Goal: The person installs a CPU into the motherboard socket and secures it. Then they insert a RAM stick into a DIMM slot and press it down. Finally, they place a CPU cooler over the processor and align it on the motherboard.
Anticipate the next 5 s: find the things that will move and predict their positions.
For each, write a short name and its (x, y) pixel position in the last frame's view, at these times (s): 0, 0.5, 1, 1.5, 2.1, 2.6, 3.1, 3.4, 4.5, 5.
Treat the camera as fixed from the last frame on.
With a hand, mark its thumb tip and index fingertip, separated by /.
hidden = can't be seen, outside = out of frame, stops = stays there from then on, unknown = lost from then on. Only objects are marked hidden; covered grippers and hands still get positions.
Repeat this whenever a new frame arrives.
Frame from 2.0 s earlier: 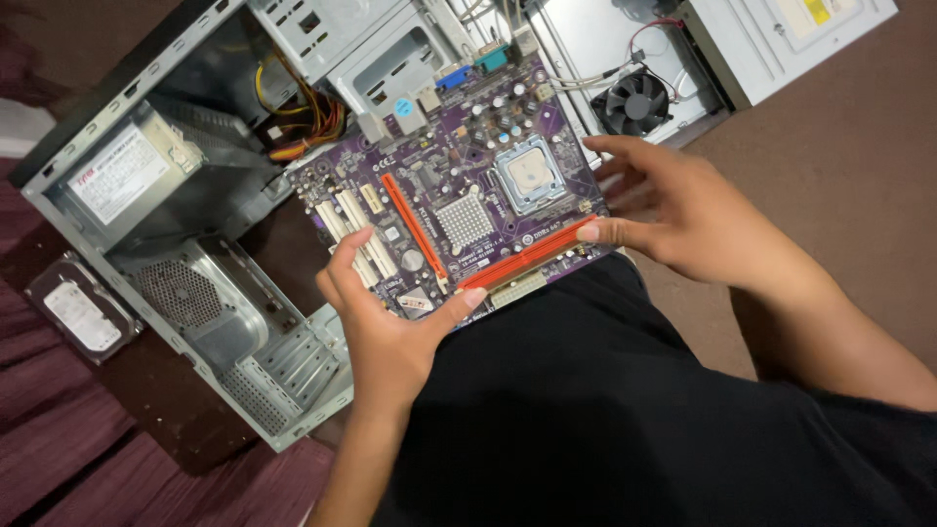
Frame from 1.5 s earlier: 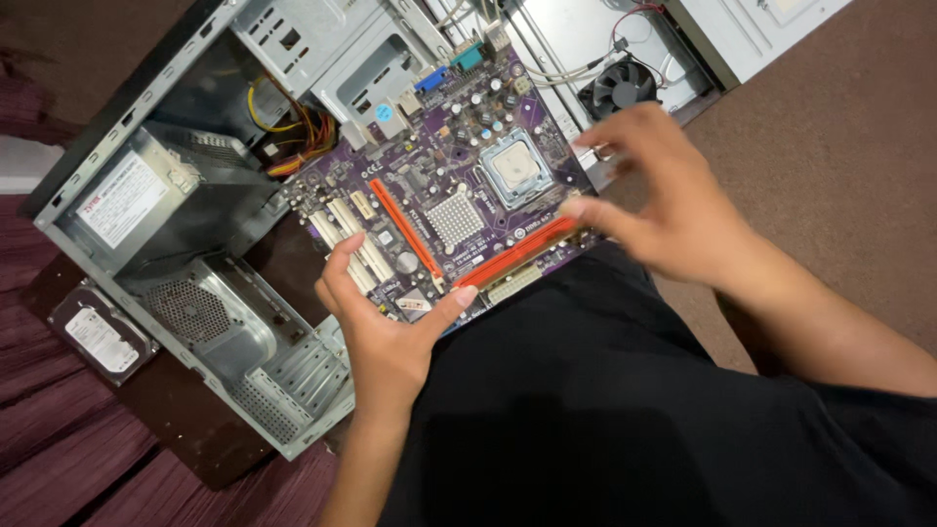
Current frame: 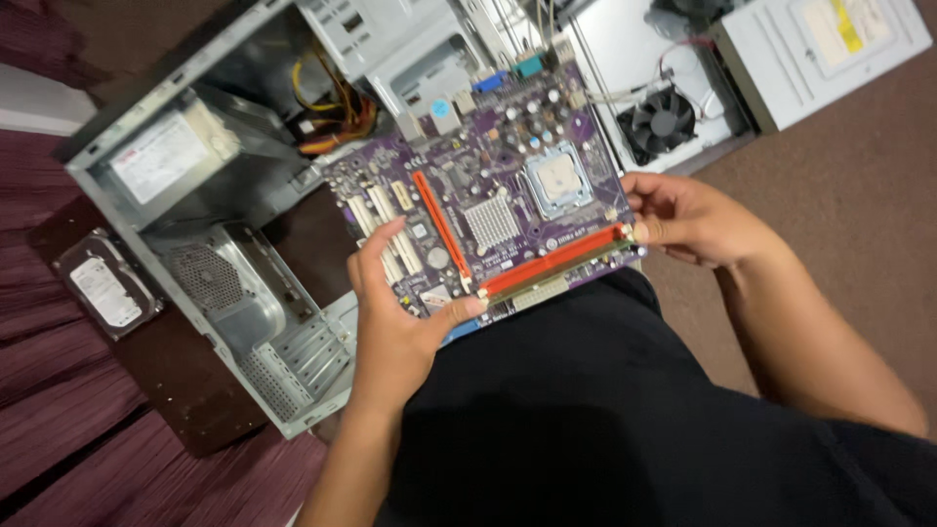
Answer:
purple motherboard: (483, 198) (487, 208) (455, 231) (417, 264) (431, 274) (431, 272) (430, 273) (436, 272) stops
left hand: (477, 298)/(401, 224) (405, 270)/(391, 223) (353, 305)/(317, 265) (335, 339)/(301, 300) (343, 328)/(306, 291) (347, 324)/(302, 291) (347, 327)/(300, 295) (352, 326)/(304, 293) (355, 327)/(309, 292) (357, 329)/(314, 289)
right hand: (629, 236)/(607, 213) (616, 203)/(606, 163) (588, 200)/(578, 164) (461, 284)/(432, 245) (466, 277)/(457, 251) (468, 269)/(458, 246) (465, 259)/(477, 255) (482, 247)/(476, 241) (463, 238)/(453, 222) (455, 229)/(454, 222)

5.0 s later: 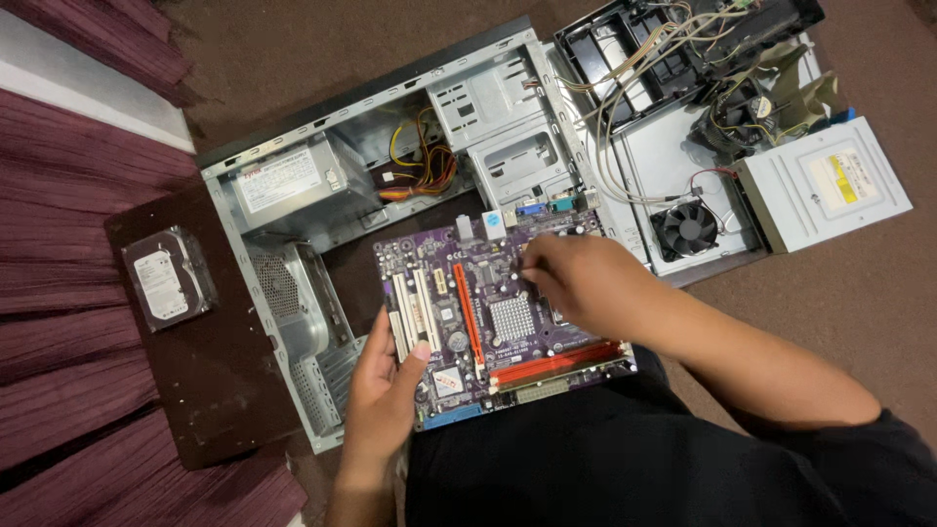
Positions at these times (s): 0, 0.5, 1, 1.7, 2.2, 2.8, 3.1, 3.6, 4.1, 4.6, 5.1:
right hand: (531, 277)/(528, 271) (575, 279)/(564, 287) (550, 305)/(558, 297) (538, 319)/(555, 309) (613, 241)/(621, 242) (531, 298)/(512, 297) (540, 291)/(513, 298) (541, 300)/(525, 287) (541, 294)/(542, 273) (533, 285)/(542, 274) (529, 283)/(534, 277)

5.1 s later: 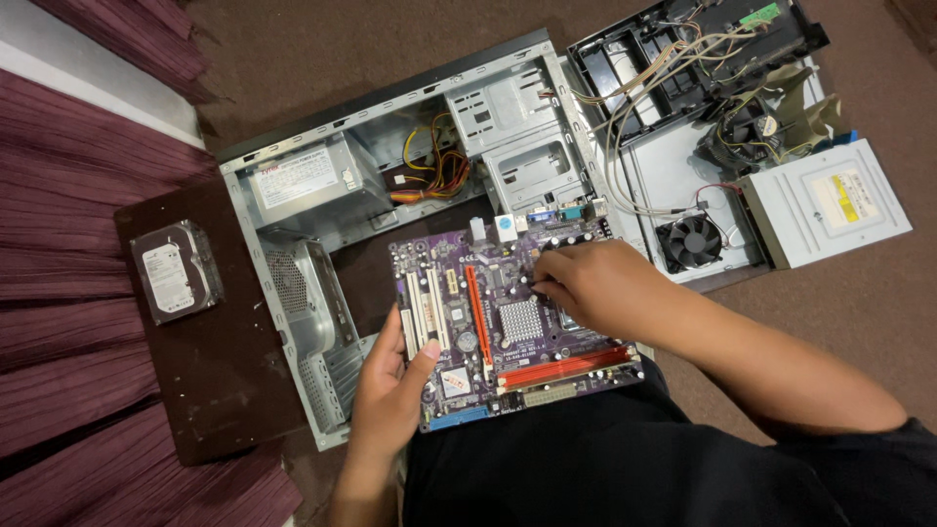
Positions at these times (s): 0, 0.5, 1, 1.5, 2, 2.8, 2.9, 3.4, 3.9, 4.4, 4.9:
purple motherboard: (512, 315) (513, 315) (510, 324) (505, 321) (503, 324) (510, 320) (512, 318) (505, 337) (529, 360) (457, 341) (433, 297)
left hand: (431, 348)/(392, 308) (431, 346)/(391, 308) (435, 357)/(411, 306) (428, 356)/(383, 319) (424, 358)/(381, 318) (429, 347)/(399, 294) (427, 349)/(396, 296) (404, 373)/(374, 326) (435, 395)/(409, 346) (337, 407)/(341, 340) (326, 389)/(362, 341)
right hand: (539, 288)/(544, 282) (544, 286)/(548, 291) (733, 207)/(735, 210) (652, 192)/(664, 200) (666, 187)/(669, 201) (595, 229)/(597, 207) (565, 253)/(565, 219) (524, 336)/(499, 236) (495, 300)/(489, 241) (450, 270)/(471, 226) (440, 214)/(474, 196)

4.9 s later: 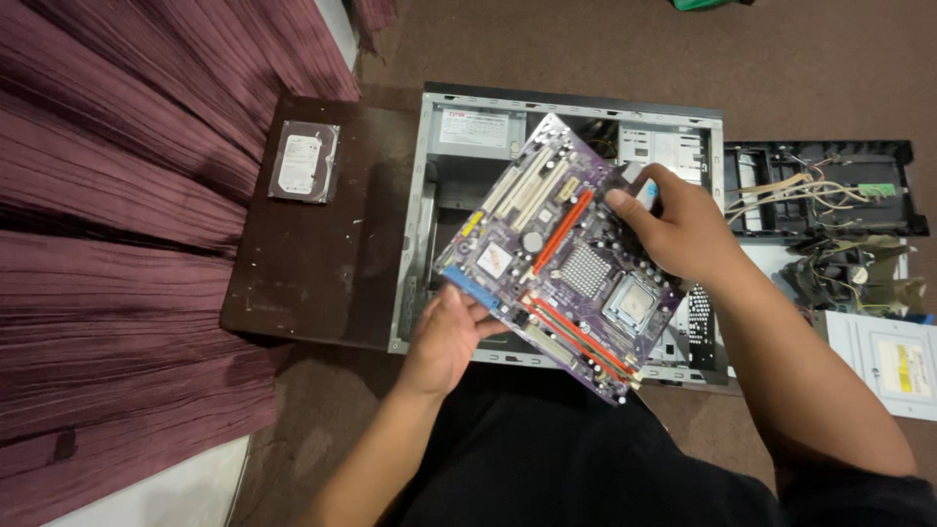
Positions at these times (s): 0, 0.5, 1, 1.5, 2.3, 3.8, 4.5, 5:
purple motherboard: (568, 261) (567, 323) (544, 304) (525, 252) (542, 260) (659, 287) (670, 308) (670, 308)
left hand: (447, 292)/(487, 271) (440, 275)/(518, 260) (497, 337)/(495, 298) (515, 326)/(499, 294) (514, 364)/(499, 307) (437, 265)/(439, 238) (534, 302)/(528, 259) (537, 305)/(536, 267)
right hand: (610, 198)/(633, 200) (556, 254)/(547, 208) (534, 260)/(535, 168) (529, 294)/(536, 239) (562, 270)/(560, 229) (647, 299)/(664, 265) (832, 256)/(857, 236) (795, 281)/(867, 240)

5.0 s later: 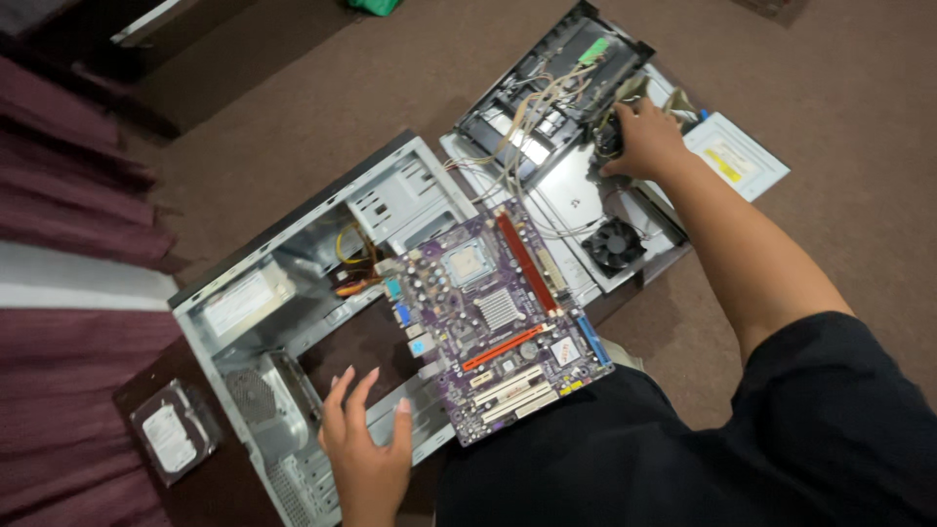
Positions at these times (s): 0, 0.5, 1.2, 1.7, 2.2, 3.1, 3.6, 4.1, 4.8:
purple motherboard: (492, 322) (492, 322) (496, 318) (498, 318) (491, 326) (502, 372) stops
CPU cooler with fan and heatsink: (618, 139) (624, 124) (640, 98) (621, 133) (589, 189) (552, 254) (470, 369) (422, 376) (435, 382)
left hand: (402, 405)/(378, 375) (386, 324)/(381, 302) (374, 265)/(389, 265) (371, 318)/(383, 312) (371, 372)/(380, 362) (421, 401)/(410, 439) (441, 443)/(409, 338) (385, 411)/(400, 348) (467, 427)/(421, 396)
right hand: (600, 174)/(616, 103) (603, 160)/(624, 91) (627, 143)/(643, 47) (614, 190)/(617, 83) (592, 242)/(570, 137) (578, 301)/(522, 196) (515, 410)/(418, 319) (483, 380)/(400, 274) (473, 473)/(413, 335)

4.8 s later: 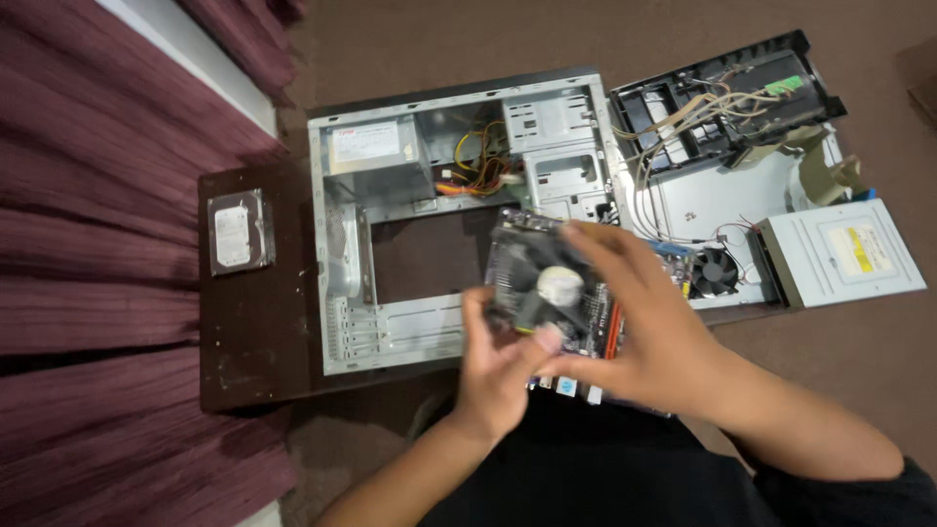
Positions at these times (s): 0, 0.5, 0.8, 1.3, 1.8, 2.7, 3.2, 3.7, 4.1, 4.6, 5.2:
purple motherboard: (589, 325) (589, 325) (571, 319) (573, 312) (570, 311) (573, 310) (566, 303) (562, 303) (559, 304) (564, 307) (570, 301)
CPU cooler with fan and heatsink: (542, 285) (604, 307) (549, 289) (507, 282) (505, 279) (517, 283) (523, 278) (520, 278) (523, 278) (523, 286) (525, 297)
left hand: (550, 338)/(509, 296) (505, 352)/(515, 309) (463, 287)/(471, 261) (465, 291)/(474, 264) (458, 279)/(475, 269) (483, 276)/(485, 285) (478, 280)/(479, 285) (471, 282)/(475, 284) (465, 283)/(474, 286) (475, 290)/(477, 284) (477, 320)/(480, 282)
right hand: (547, 372)/(563, 228) (594, 359)/(594, 260) (539, 338)/(549, 241) (494, 325)/(498, 237) (484, 328)/(492, 236) (541, 359)/(554, 322) (559, 324)/(570, 309) (555, 324)/(577, 323) (566, 321)/(586, 324) (559, 332)/(574, 329) (551, 343)/(569, 333)

